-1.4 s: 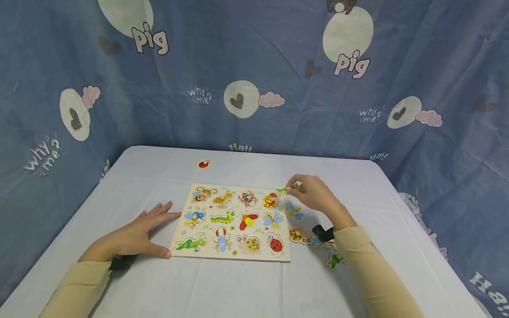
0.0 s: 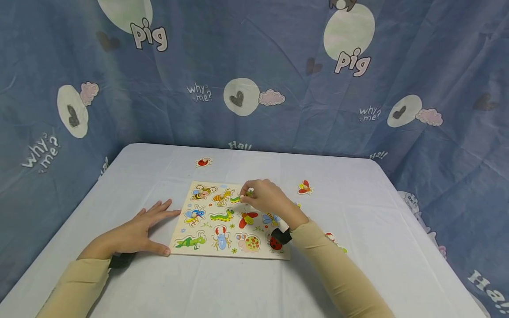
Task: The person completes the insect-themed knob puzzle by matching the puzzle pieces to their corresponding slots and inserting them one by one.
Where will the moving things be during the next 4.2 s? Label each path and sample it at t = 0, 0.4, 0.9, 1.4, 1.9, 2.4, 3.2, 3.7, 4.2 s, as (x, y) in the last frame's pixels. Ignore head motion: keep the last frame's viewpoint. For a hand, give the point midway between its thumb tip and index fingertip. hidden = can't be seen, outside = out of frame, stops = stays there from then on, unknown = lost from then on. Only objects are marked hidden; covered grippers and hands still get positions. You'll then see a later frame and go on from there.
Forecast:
green caterpillar puzzle piece: (239, 200) (228, 204) (221, 212) (218, 216) (216, 218) (219, 216) stops
right hand: (234, 200) (225, 204) (215, 211) (212, 214) (211, 218) (215, 217) (225, 206) (252, 190) (280, 180)

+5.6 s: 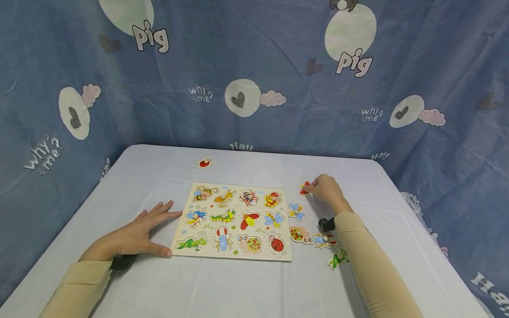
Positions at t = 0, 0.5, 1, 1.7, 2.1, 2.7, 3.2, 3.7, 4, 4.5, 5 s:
red-winged firefly puzzle piece: (305, 188) (305, 187) (306, 189) (306, 190) (307, 190) (301, 189) (294, 190) (285, 192) (280, 194) (273, 198) (266, 202)
right hand: (300, 191) (301, 191) (302, 190) (301, 191) (301, 191) (295, 189) (287, 189) (278, 191) (274, 193) (267, 197) (259, 202)

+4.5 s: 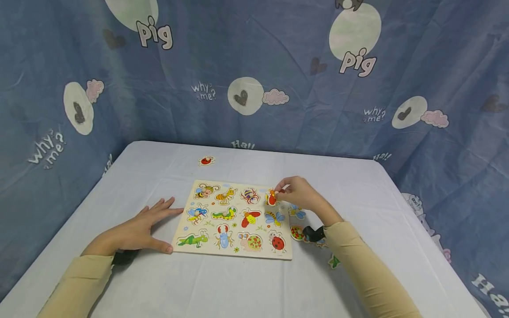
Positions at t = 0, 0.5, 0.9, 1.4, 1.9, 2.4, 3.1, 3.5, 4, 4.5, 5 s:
red-winged firefly puzzle piece: (274, 197) (267, 201) (261, 205) (253, 211) (249, 216) stops
right hand: (268, 195) (260, 200) (254, 204) (248, 208) (244, 214) (243, 216) (243, 217) (243, 217) (251, 208) (268, 202) (283, 204)

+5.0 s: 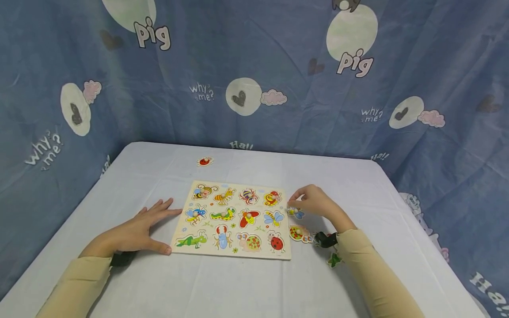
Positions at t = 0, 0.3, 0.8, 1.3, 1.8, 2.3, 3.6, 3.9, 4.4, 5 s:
blue dragonfly puzzle piece: (296, 212) (296, 212) (295, 211) (294, 209) (295, 208) (295, 209) (277, 214) (273, 216) stops
right hand: (282, 204) (286, 207) (287, 211) (289, 213) (291, 211) (292, 211) (275, 214) (270, 216) (268, 218) (268, 220)

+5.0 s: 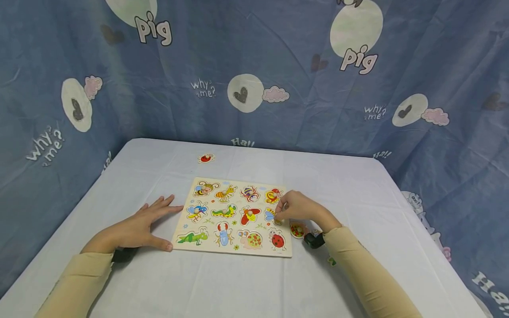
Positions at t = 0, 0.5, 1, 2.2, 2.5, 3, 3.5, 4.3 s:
green grasshopper puzzle piece: (332, 261) (332, 261) (332, 261) (338, 257) (338, 256) (338, 256) (338, 256) (333, 243)
right hand: (269, 218) (269, 216) (289, 212) (332, 252) (330, 252) (329, 253) (330, 253) (327, 240)

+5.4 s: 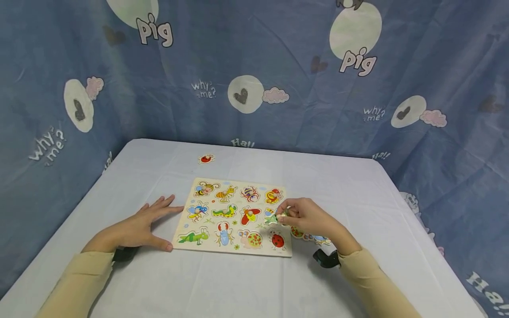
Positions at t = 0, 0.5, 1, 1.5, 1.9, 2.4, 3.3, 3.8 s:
green grasshopper puzzle piece: (274, 219) (247, 218) (221, 224) (197, 234) (194, 236) stops
right hand: (270, 219) (242, 218) (217, 223) (195, 231) (191, 234) (192, 234) (190, 233) (187, 236)

